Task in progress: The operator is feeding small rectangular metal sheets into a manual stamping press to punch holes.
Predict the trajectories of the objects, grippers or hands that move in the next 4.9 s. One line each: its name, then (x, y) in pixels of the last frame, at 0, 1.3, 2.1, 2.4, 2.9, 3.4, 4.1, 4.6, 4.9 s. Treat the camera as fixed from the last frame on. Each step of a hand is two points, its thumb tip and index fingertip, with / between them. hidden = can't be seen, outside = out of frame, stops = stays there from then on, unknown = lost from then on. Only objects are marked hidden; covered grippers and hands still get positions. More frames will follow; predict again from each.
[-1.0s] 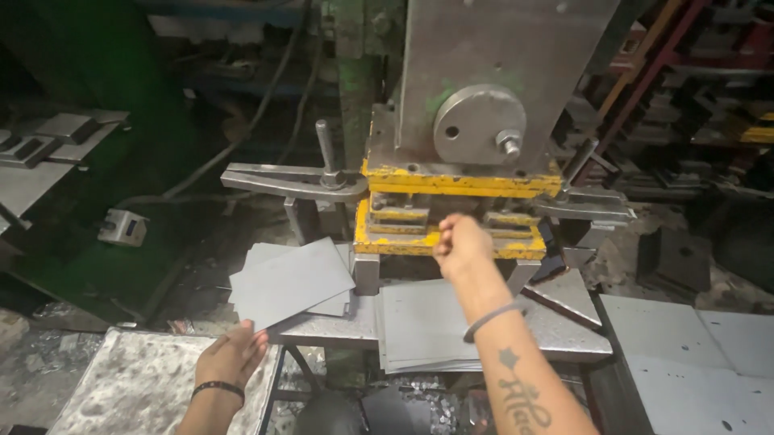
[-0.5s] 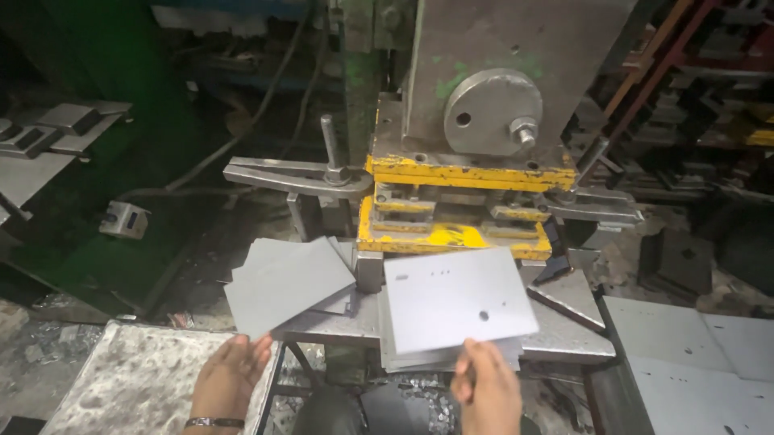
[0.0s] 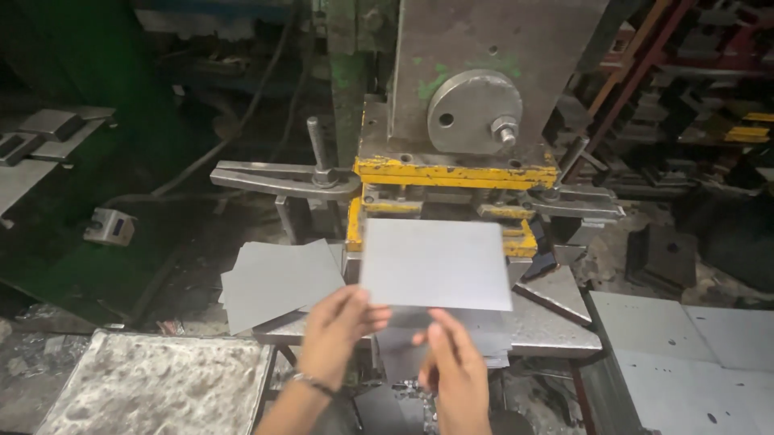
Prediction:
rectangular gray metal sheet: (435, 265) hidden (440, 238) (441, 303) (429, 318) stops
rectangular gray metal sheet: (283, 284) (282, 276) (261, 289) (269, 274) (448, 237) (431, 225) hidden hidden hidden
left hand: (357, 292)/(372, 291) (314, 308)/(283, 274) (209, 333)/(220, 333) (206, 324)/(220, 318) (379, 249)/(393, 255) (332, 286)/(344, 285) (299, 267)/(301, 263) (257, 322)/(215, 307) (224, 321)/(227, 319)
right hand: (432, 332)/(424, 314) (436, 217)/(430, 225) (445, 256)/(442, 266) (449, 346)/(444, 362) (451, 266)/(437, 269) (441, 232)/(433, 236) (436, 216)/(438, 229) (436, 214)/(436, 227) (441, 218)/(439, 223)

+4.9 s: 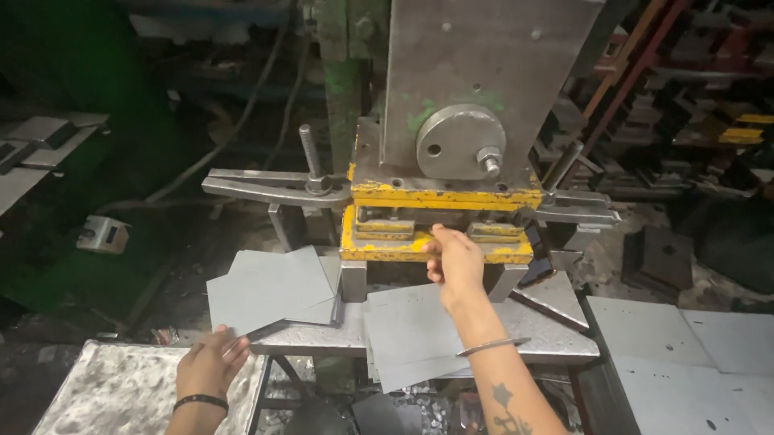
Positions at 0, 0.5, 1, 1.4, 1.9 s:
rectangular gray metal sheet: (270, 290) (275, 291) (282, 279) (447, 262) hidden
left hand: (221, 333)/(225, 331) (227, 330)/(234, 331) (218, 334)/(227, 333) (379, 277)/(389, 283) (325, 288)/(335, 286)
right hand: (437, 228)/(435, 234) (441, 220)/(438, 223) (455, 361)/(448, 385) (449, 304)/(439, 305) (430, 229)/(429, 232)

